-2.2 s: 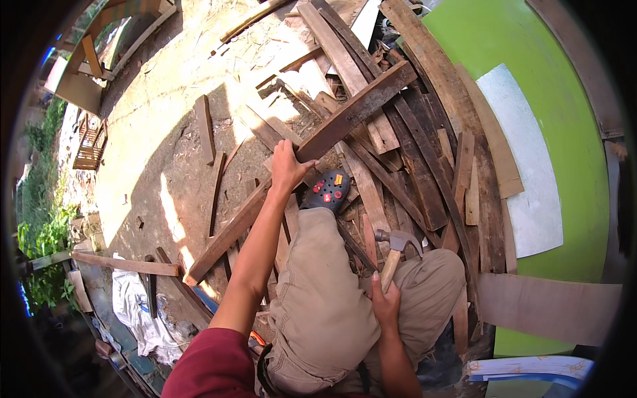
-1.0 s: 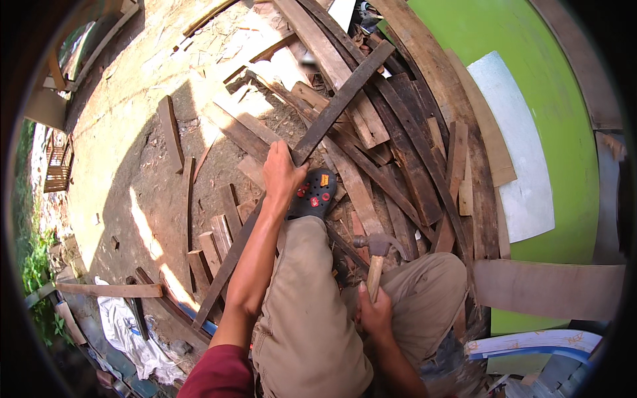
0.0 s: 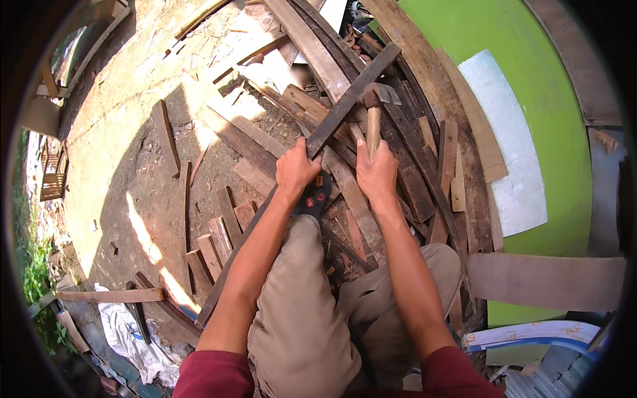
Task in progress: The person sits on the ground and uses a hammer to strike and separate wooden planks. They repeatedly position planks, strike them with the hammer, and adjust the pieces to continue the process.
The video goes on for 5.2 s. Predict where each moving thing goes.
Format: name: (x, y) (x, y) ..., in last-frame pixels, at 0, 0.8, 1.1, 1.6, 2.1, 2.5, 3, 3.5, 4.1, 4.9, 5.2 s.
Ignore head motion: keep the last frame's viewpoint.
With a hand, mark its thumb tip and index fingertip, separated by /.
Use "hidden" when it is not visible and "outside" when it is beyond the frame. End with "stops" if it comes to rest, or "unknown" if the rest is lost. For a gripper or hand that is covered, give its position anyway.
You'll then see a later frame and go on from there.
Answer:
claw hammer with wooden handle: (373, 119) (424, 212) (416, 208) (392, 166) (394, 146) (385, 151) (411, 173) (375, 178) (334, 138) (351, 102) (366, 135)
long dark brown wooden plank: (303, 159) (314, 172) (324, 185) (320, 179) (319, 183) (318, 188) (289, 157) (285, 173) (280, 192) (284, 187) (286, 184)
left hand: (320, 155)/(303, 146) (323, 147)/(323, 172) (336, 154)/(340, 184) (344, 176)/(332, 156) (340, 180)/(328, 163) (342, 185)/(330, 164) (311, 160)/(287, 144) (316, 167)/(292, 151) (323, 167)/(300, 153) stops
right hand: (361, 142)/(371, 147) (407, 231)/(406, 241) (401, 227)/(402, 234) (381, 189)/(387, 195) (379, 171)/(386, 173) (378, 176)/(387, 185) (398, 194)/(391, 205) (371, 199)/(376, 204) (347, 157)/(370, 160) (360, 129)/(383, 143) (370, 152)/(381, 169)

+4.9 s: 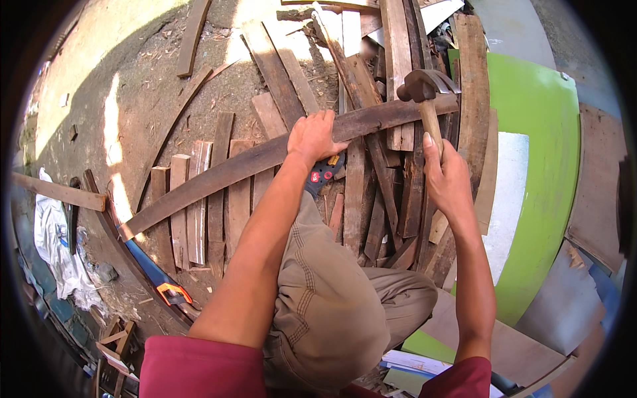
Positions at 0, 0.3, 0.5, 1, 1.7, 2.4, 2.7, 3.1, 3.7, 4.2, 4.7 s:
claw hammer with wooden handle: (429, 113) (410, 143) (421, 148) (377, 182) (351, 178) (376, 177) (375, 149) (392, 129) (405, 129) (373, 171) (374, 216)
long dark brown wooden plank: (297, 143) (301, 141) (303, 140) (309, 135) (311, 134) (303, 138) (302, 139) (301, 139) (312, 137) (314, 134) (305, 136)
left hand: (345, 144)/(329, 119) (345, 146)/(331, 117) (344, 146)/(330, 115) (349, 141)/(333, 111) (335, 120)/(331, 114) stops
right hand: (427, 141)/(431, 162) (409, 160)/(405, 178) (411, 163)/(397, 178) (371, 203)/(372, 206) (330, 186)/(345, 171) (395, 152)/(390, 167) (424, 120)/(409, 135) (453, 107)/(428, 113) (438, 128)/(428, 128) (418, 159)/(397, 158) (375, 220)/(382, 216)

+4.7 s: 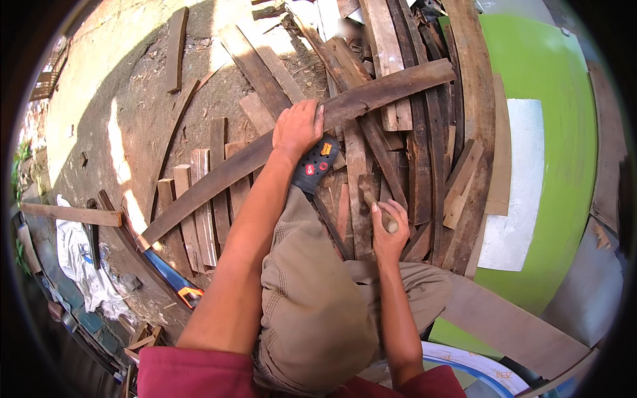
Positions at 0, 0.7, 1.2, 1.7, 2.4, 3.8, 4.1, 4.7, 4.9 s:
claw hammer with wooden handle: (376, 204) (369, 219) (369, 90) (381, 80) (375, 100) (375, 175) (360, 192) (363, 184) (362, 182)
long dark brown wooden plank: (294, 130) (284, 140) (279, 144) (282, 142) (286, 139) (303, 125) (315, 118) (328, 108) (334, 101)
left hand: (321, 109)/(316, 105) (334, 116)/(318, 108) (326, 110)/(319, 110) (324, 111)/(319, 109) (325, 113)/(320, 109) (327, 115)/(316, 97) (342, 124)/(338, 95) (352, 113)/(340, 113) (356, 117)/(346, 117)
right hand: (377, 209)/(385, 203) (370, 238)/(379, 230) (381, 110)/(400, 124) (393, 111)/(410, 126) (391, 120)/(413, 139) (371, 191)/(370, 202) (356, 205)/(362, 215) (357, 192)/(353, 203) (355, 190)/(350, 199)

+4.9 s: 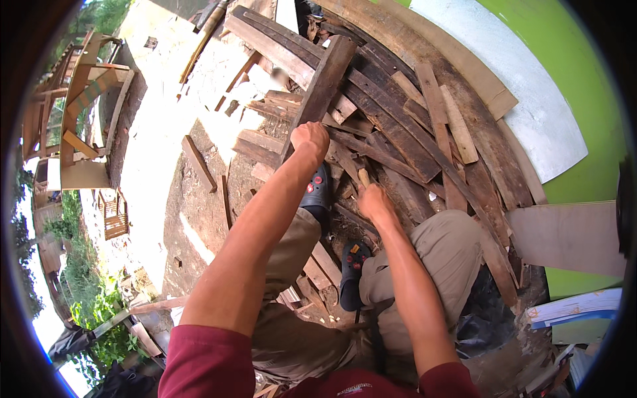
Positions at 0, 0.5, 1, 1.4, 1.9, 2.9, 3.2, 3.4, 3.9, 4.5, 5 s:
claw hammer with wooden handle: (364, 176) (363, 175) (373, 187) (378, 187) (388, 196) (383, 196) (375, 191) (378, 193) (381, 198) stops
long dark brown wooden plank: (299, 135) (304, 149) (312, 160) (295, 210) (283, 160) (290, 143) (302, 162) (304, 163) (316, 140) (316, 140) (312, 144)
left hand: (319, 133)/(316, 138) (313, 136)/(307, 141) (319, 165)/(310, 159) (286, 197)/(275, 185) (308, 172)/(288, 159) (295, 159)/(269, 158) (314, 176)/(290, 170) (319, 181)/(299, 176) (323, 144)/(314, 138) (327, 149)/(324, 151) (331, 147)/(321, 149)
right hand: (359, 186)/(366, 196) (358, 184)/(366, 191) (365, 196)/(377, 193) (371, 198)/(377, 189) (387, 207)/(393, 201) (378, 213)/(381, 210) (366, 203)/(369, 204) (371, 206)/(373, 205) (375, 217)/(382, 212) (376, 217)/(384, 214) (378, 222)/(385, 214)

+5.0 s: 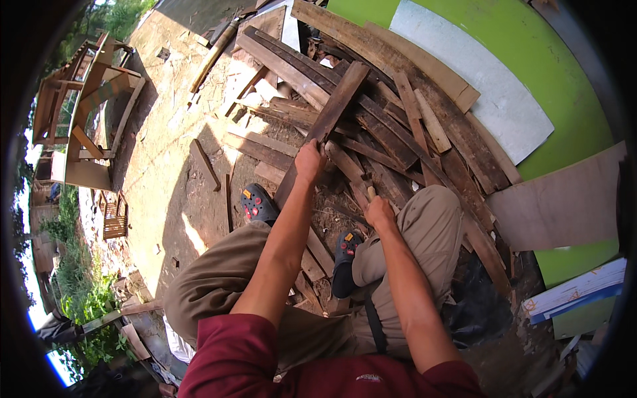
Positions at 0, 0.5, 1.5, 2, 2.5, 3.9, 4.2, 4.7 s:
claw hammer with wooden handle: (371, 192) (374, 192) (301, 144) (312, 129) (315, 113) (330, 112) (310, 110) (302, 128)
left hand: (326, 144)/(317, 147) (354, 208)/(337, 188) (309, 136)/(310, 152) (321, 121)/(319, 141) (330, 108)/(323, 127) (355, 100)/(330, 118) (326, 95)/(318, 116) (315, 113)/(310, 129)
right hand: (367, 211)/(373, 205) (368, 192)/(370, 197) (385, 168)/(411, 140) (376, 164)/(411, 140) (383, 129)/(413, 114) (376, 133)/(412, 117) stops

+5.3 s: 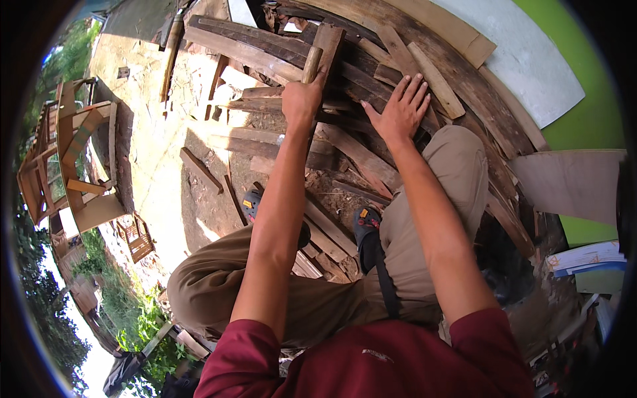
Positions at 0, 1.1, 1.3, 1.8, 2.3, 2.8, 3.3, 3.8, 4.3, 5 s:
claw hammer with wooden handle: (303, 92) (222, 169) (278, 201) (371, 188) (350, 146) (299, 126) (282, 123) (314, 119) (318, 111) (340, 108)
left hand: (327, 71)/(303, 93) (221, 142)/(229, 156) (283, 174)/(283, 186) (363, 247)/(349, 218) (198, 286)/(176, 245) (189, 241)/(177, 208) (202, 222)/(184, 187) (200, 236)/(182, 192) (215, 225)/(198, 204) (197, 246)/(174, 208)
right hand: (368, 100)/(409, 75) (320, 154)/(337, 140) (310, 171)/(304, 193) (360, 191)/(360, 190) (350, 160)/(370, 150) (299, 138)/(319, 123) (285, 140)/(306, 126) (314, 137)/(338, 127) (316, 125)/(342, 118) (334, 116)/(358, 116)

